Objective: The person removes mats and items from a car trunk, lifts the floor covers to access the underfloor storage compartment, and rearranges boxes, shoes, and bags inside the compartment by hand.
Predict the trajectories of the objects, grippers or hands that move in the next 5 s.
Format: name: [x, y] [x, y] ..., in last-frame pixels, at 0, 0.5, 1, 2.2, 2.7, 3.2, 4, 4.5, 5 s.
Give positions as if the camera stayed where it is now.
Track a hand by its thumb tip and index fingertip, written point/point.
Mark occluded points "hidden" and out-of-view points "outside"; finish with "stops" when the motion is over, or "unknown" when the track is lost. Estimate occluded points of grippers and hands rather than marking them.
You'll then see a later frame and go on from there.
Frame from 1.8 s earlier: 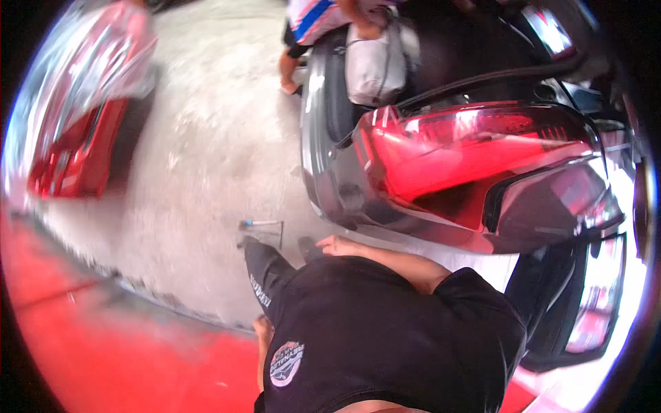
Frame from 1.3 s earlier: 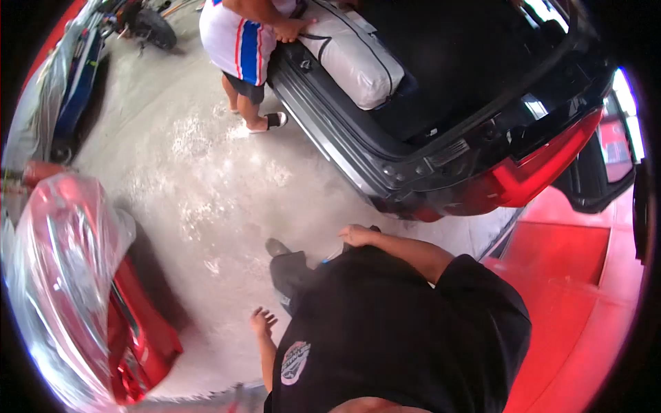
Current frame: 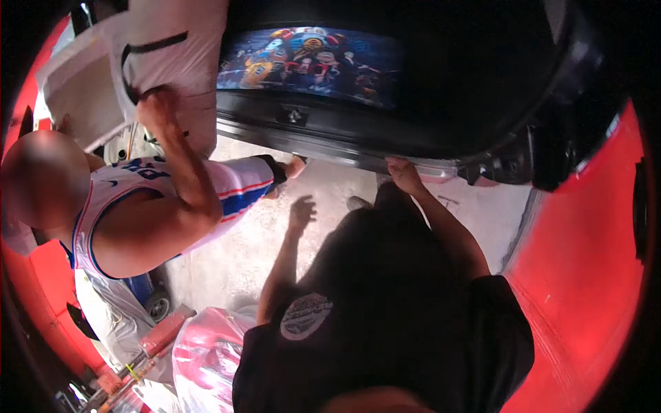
colorful anime-print mat: [305, 65] [305, 65] [300, 61] [308, 63] [335, 96] [342, 84] [321, 79] [305, 100] [328, 90]
left hand: [309, 204]/[312, 196] [327, 199]/[327, 193] [336, 134]/[335, 124] [305, 91]/[303, 88] [337, 137]/[337, 131] [335, 97]/[339, 97] [329, 81]/[329, 79] [300, 92]/[302, 92] [321, 104]/[321, 95]
right hand: [389, 167]/[388, 162] [375, 96]/[392, 80] [383, 88]/[396, 74] [409, 77]/[410, 66] outside outside [333, 105]/[326, 88] [418, 78]/[434, 70] [415, 88]/[427, 83]

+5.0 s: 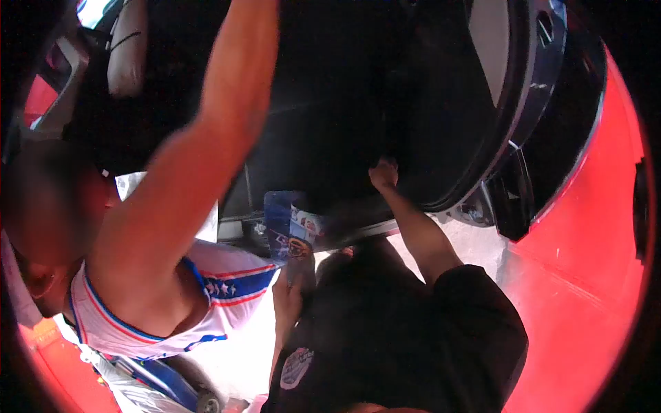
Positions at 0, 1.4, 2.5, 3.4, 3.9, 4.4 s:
colorful anime-print mat: [294, 227] [307, 212] [300, 280] [282, 285] [252, 199] hidden
small black floor mat: [315, 155] [315, 155] [315, 155] [315, 155] [287, 170] [231, 147]
left hand: [299, 274]/[295, 260] [300, 251]/[300, 242] [293, 293]/[296, 290] [274, 318]/[268, 303] [243, 251]/[224, 232] [207, 191]/[205, 185]
right hand: [370, 173]/[380, 160] [355, 156]/[359, 143] [356, 146]/[355, 149] [355, 126]/[362, 113] [342, 151]/[334, 127] [264, 243]/[243, 203]

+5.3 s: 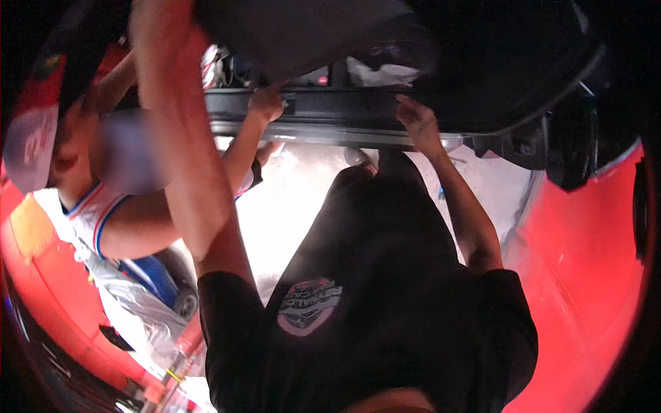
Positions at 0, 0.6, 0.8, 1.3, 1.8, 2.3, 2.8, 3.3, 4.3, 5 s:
colorful anime-print mat: hidden [409, 42] [415, 26] [443, 27] [517, 31] [495, 63] [492, 53] [474, 60] [349, 74] [346, 53]
small black floor mat: [299, 31] [452, 17] [460, 20] [478, 108] [528, 120] [503, 139] [512, 137] [509, 64] [416, 78] [362, 113]
left hand: outside outside outside [317, 88]/[313, 79] [377, 35]/[372, 31] [348, 34]/[347, 34] [255, 37]/[259, 40] [364, 56]/[369, 56] [278, 32]/[263, 17] [290, 82]/[297, 79]
right hand: [398, 114]/[396, 100] [407, 65]/[430, 24] [449, 65]/[455, 44] [469, 36]/[470, 33] [536, 45]/[539, 44] [548, 78]/[559, 68] [538, 51]/[547, 47] [512, 31]/[507, 21] outside [349, 26]/[343, 10]

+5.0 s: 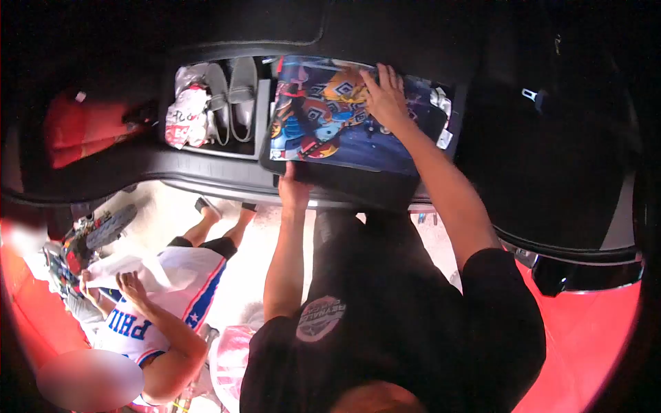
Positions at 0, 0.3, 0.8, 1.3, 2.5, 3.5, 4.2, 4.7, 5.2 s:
small black floor mat: [351, 160] [352, 169] [355, 175] [384, 165] [384, 165] [384, 165] [384, 165] [384, 165] [361, 177]
large black cargo mat: [325, 23] [325, 23] [317, 13] [312, 15] [301, 90] outside outside outside outside
left hand: [288, 163]/[296, 157] [291, 154]/[299, 150] [281, 148]/[283, 156] [250, 35]/[249, 44] [244, 156]/[235, 136] outside outside [295, 17]/outside [304, 110]/[274, 93]
right hand: [369, 97]/[365, 73] [418, 107]/[431, 88] [442, 52]/[469, 50] [474, 42]/[491, 50] [452, 187]/[451, 178] [362, 26]/[360, 26] [450, 46]/[470, 45] [443, 45]/[464, 42] [435, 134]/[454, 126]

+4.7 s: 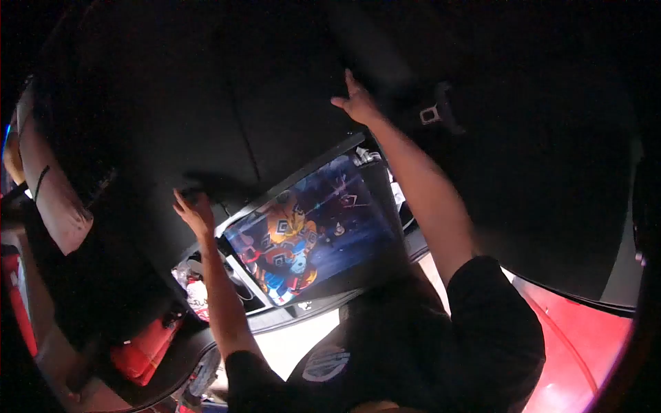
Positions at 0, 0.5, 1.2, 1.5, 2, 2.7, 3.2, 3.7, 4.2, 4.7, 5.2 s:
small black floor mat: [362, 237] [360, 256] [354, 250] [349, 277] stops
large black cargo mat: [232, 103] [153, 117] stops
green and gold metal bracket: outside outside outside outside outside outside [74, 197] [73, 272] [80, 298] [87, 302] hidden
left hand: [201, 194]/[175, 189] [270, 261]/[241, 263] [277, 267]/[242, 263] [292, 215]/[271, 207] outside outside [74, 210]/[66, 196] [77, 281]/[69, 270] [82, 308]/[77, 298] [84, 308]/[80, 303] [64, 237]/[61, 234]
right hand: [330, 98]/[347, 69] [389, 196]/[402, 173] [369, 217]/[386, 185] [379, 220]/[385, 188] [408, 250]/[404, 232] [406, 241]/[402, 224] [324, 184]/[313, 157] [286, 172]/[266, 140] [290, 169]/[268, 136] [261, 178]/[264, 134] [278, 173]/[268, 130]

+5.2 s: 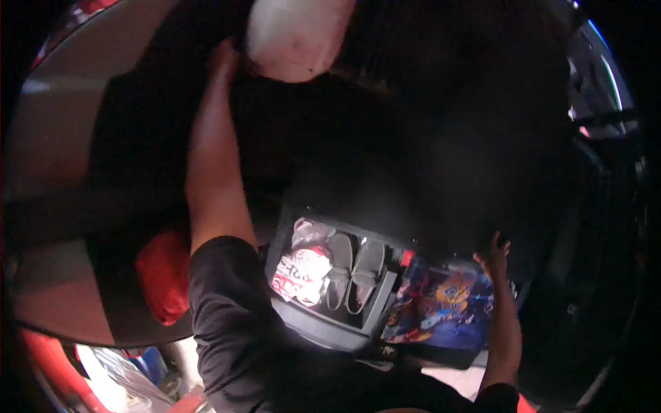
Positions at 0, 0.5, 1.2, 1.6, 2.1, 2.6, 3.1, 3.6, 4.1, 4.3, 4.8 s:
colorful anime-print mat: [446, 305] [446, 305] [446, 305] [445, 299] [432, 306] [427, 316] [424, 325] stops
small black floor mat: [439, 353] [439, 353] [439, 353] [437, 347] [434, 350] [460, 347] [475, 341] stops
white plastic mailer bag: [507, 300] [507, 300] [507, 300] [507, 300] [507, 300] [496, 301] [495, 308] [505, 322] stops
white and green box: hidden hidden hidden hidden [495, 280] [495, 280] [495, 280] [488, 284] [486, 276] [489, 283] [501, 297]
left hand: [231, 45]/[230, 38] [243, 61]/[237, 56] [381, 277]/[375, 257] [397, 337]/[384, 319] [386, 332]/[384, 324] [414, 333]/[423, 320] [493, 310]/[495, 294] [490, 318]/[494, 305] [481, 286]/[476, 264] [478, 291]/[480, 274] [487, 297]/[491, 278]
right hand: [475, 256]/[499, 231] [475, 258]/[493, 230] [473, 252]/[495, 228] [482, 334]/[499, 325] [477, 337]/[486, 325] [502, 294]/[510, 282] [496, 307]/[497, 301] [490, 289]/[499, 275] [490, 269]/[494, 256] [495, 275]/[498, 267] [500, 306]/[505, 291]

